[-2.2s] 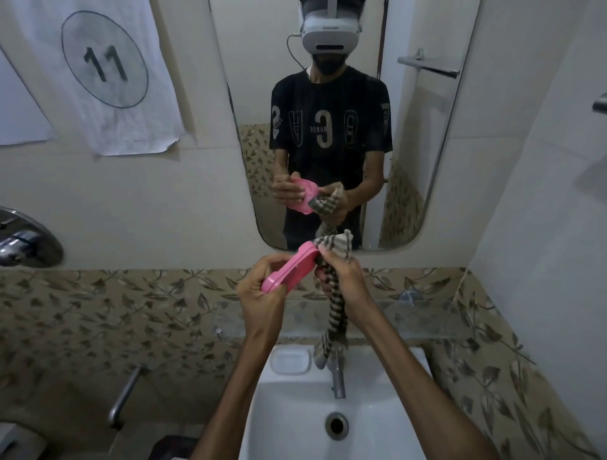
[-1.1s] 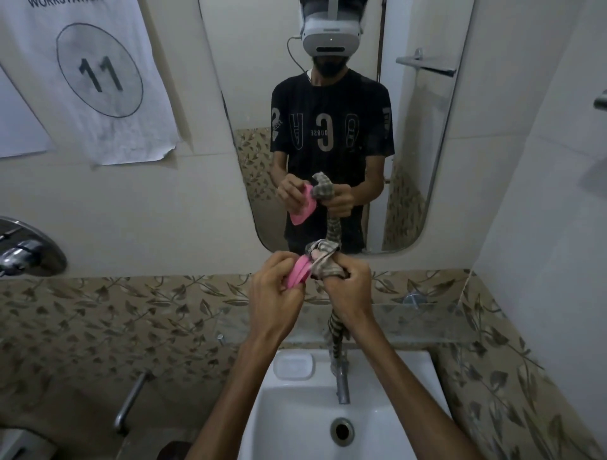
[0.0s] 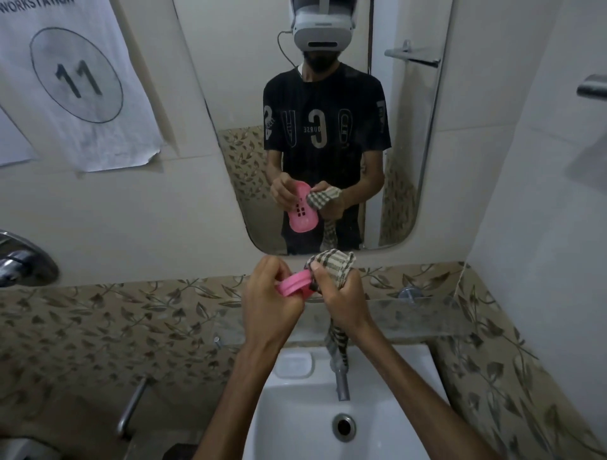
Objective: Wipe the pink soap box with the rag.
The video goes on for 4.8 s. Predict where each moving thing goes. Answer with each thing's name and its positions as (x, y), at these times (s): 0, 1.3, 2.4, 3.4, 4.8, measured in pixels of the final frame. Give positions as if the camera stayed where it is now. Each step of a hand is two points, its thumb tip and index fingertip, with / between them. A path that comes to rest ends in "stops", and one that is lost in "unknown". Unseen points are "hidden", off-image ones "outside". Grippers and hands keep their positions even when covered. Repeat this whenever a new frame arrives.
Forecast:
pink slotted soap box: (296, 284) (294, 290) (300, 302) (271, 297) (285, 280)
checkered rag: (333, 270) (343, 275) (318, 284) (315, 299) (327, 281)
left hand: (300, 281)/(288, 284) (282, 293)/(273, 290) (278, 261)/(321, 275) (250, 278)/(279, 272) (282, 279)/(294, 245)
right hand: (314, 263)/(310, 278) (328, 256)/(320, 268) (288, 283)/(297, 292) (293, 306)/(302, 304) (308, 277)/(315, 285)

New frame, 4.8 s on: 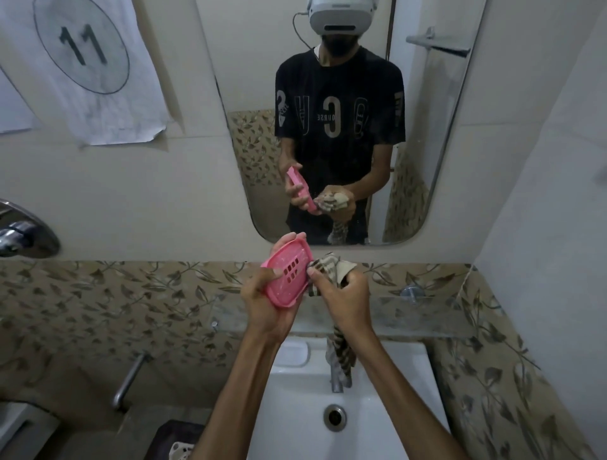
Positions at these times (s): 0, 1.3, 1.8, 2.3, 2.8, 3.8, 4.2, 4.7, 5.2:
pink slotted soap box: (287, 272) (285, 266) (280, 265) (277, 264) (276, 264) (286, 259) (282, 274) (274, 267) (277, 268)
checkered rag: (330, 276) (309, 293) (314, 295) (312, 287) (307, 283) (318, 298) (324, 276) (313, 286) (311, 284)
left hand: (285, 271)/(299, 238) (276, 251)/(298, 255) (278, 273)/(301, 254) (276, 275)/(300, 252) (277, 273)/(302, 251) (292, 281)/(308, 252) (278, 252)/(305, 254) (266, 268)/(290, 238) (271, 267)/(289, 239)
right hand: (312, 270)/(318, 280) (286, 301)/(289, 285) (295, 291)/(301, 305) (291, 287)/(293, 285) (295, 284)/(293, 283) (300, 284)/(305, 277) (308, 285)/(310, 286) (300, 276)/(306, 288) (295, 276)/(297, 280)

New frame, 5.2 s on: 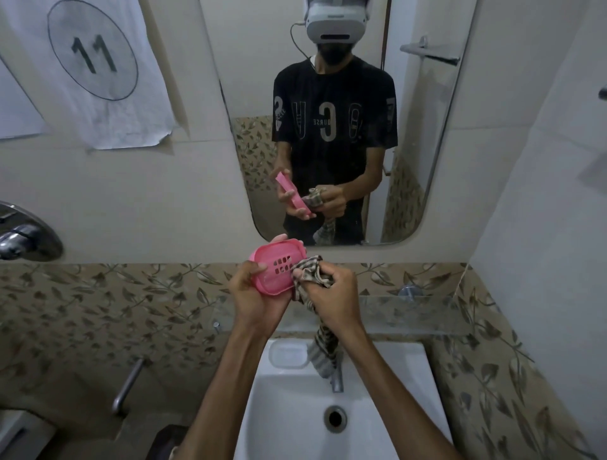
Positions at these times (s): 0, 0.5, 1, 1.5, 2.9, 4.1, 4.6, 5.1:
checkered rag: (311, 282) (305, 280) (297, 290) (304, 297) (295, 294) (295, 257) (304, 281) (300, 256)
left hand: (273, 264)/(290, 239) (259, 247)/(285, 245) (269, 249)/(285, 241) (274, 246)/(298, 253) (265, 251)/(301, 258) (275, 255)/(296, 250) (264, 246)/(293, 246) (279, 257)/(303, 252)
right hand: (296, 274)/(297, 278) (289, 277)/(294, 283) (275, 289)/(286, 275) (298, 297)/(297, 290) (285, 295)/(284, 290) (289, 251)/(291, 251) (294, 273)/(297, 277) (291, 244)/(291, 257)

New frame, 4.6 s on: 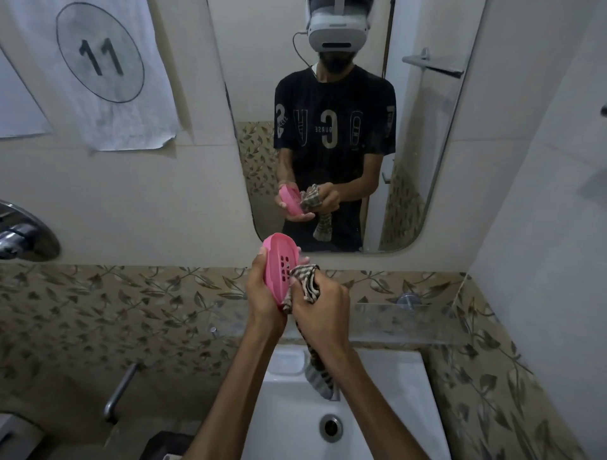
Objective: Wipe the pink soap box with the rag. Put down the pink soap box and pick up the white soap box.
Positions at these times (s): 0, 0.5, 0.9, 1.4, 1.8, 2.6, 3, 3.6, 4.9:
pink slotted soap box: (281, 269) (283, 276) (282, 283) (287, 277) (300, 289) (308, 332) (282, 321) (277, 388) (270, 367)
checkered rag: (303, 286) (301, 262) (305, 271) (306, 322) (329, 323) (346, 361) (350, 370) (342, 404) (297, 408)
left hand: (264, 251)/(293, 251) (279, 262)/(303, 258) (268, 264)/(293, 263) (278, 263)/(284, 260) (309, 287)/(297, 267) (318, 358)/(301, 317) (287, 344)/(278, 305) (281, 418)/(275, 372) (271, 373)/(270, 348)
right hand: (294, 278)/(297, 283) (292, 250)/(292, 263) (298, 263)/(301, 271) (296, 294)/(292, 296) (324, 281)/(317, 292) (328, 329)/(335, 345) (338, 343)/(340, 347) (328, 371)/(331, 383) (301, 373)/(297, 383)

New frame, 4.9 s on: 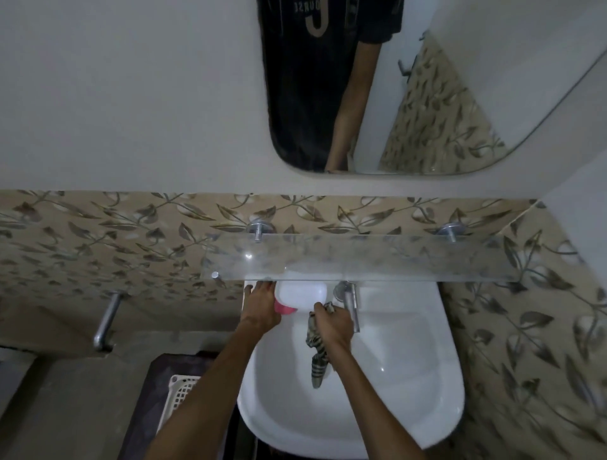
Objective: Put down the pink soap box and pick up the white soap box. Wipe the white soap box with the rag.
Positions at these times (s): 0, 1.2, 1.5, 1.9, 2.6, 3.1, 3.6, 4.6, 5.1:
pink slotted soap box: (284, 307) (298, 305) stops
checkered rag: (317, 346) (363, 347) (364, 335) (377, 275) (381, 229) (380, 231) (383, 282) (379, 233) (385, 231)
white soap box: (301, 294) (308, 323) (321, 303) (335, 265) (368, 227) (379, 219) (381, 196) (377, 183) (379, 175)
left hand: (281, 308)/(276, 282) (293, 295)/(322, 295) (322, 292)/(321, 275) (330, 253)/(341, 230) (386, 234)/(379, 184) (401, 235)/(391, 173) (393, 209)/(381, 146) (390, 205)/(393, 176) (379, 208)/(395, 183)
right hand: (318, 309)/(316, 322) (335, 315)/(358, 326) (338, 300)/(369, 311) (366, 266)/(376, 282) (365, 228)/(368, 241) (365, 235)/(373, 249) (371, 239)/(363, 269) (360, 235)/(363, 241) (373, 226)/(388, 254)

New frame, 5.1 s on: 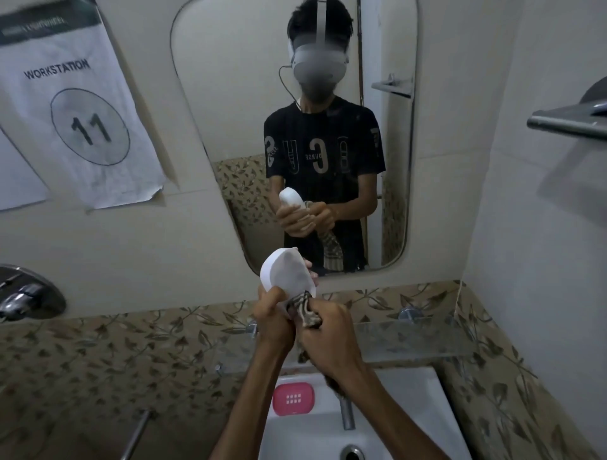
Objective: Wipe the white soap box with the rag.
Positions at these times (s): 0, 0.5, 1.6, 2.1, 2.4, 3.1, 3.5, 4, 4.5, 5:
checkered rag: (303, 311) (319, 313) (302, 308) (303, 308) (327, 274) (301, 276) (305, 274) (297, 293) (289, 321) (292, 302)
white soap box: (287, 278) (290, 285) (296, 280) (298, 275) (298, 256) (287, 260) (279, 278) (271, 290) (280, 280) (278, 295)
left hand: (287, 296)/(297, 281) (297, 305)/(304, 269) (292, 295)/(307, 254) (295, 292)/(311, 251) (299, 259)/(314, 224) (285, 251)/(299, 231) (272, 264)/(299, 249) (266, 285)/(290, 263) (273, 272)/(289, 265) (279, 274)/(300, 267)
right hand: (299, 309)/(304, 325) (303, 309)/(306, 314) (288, 301)/(303, 312) (293, 303)/(304, 314) (320, 267)/(329, 282) (298, 275)/(303, 288) (299, 272)/(296, 273) (298, 297)/(298, 307) (276, 292)/(273, 305) (280, 287)/(281, 281)

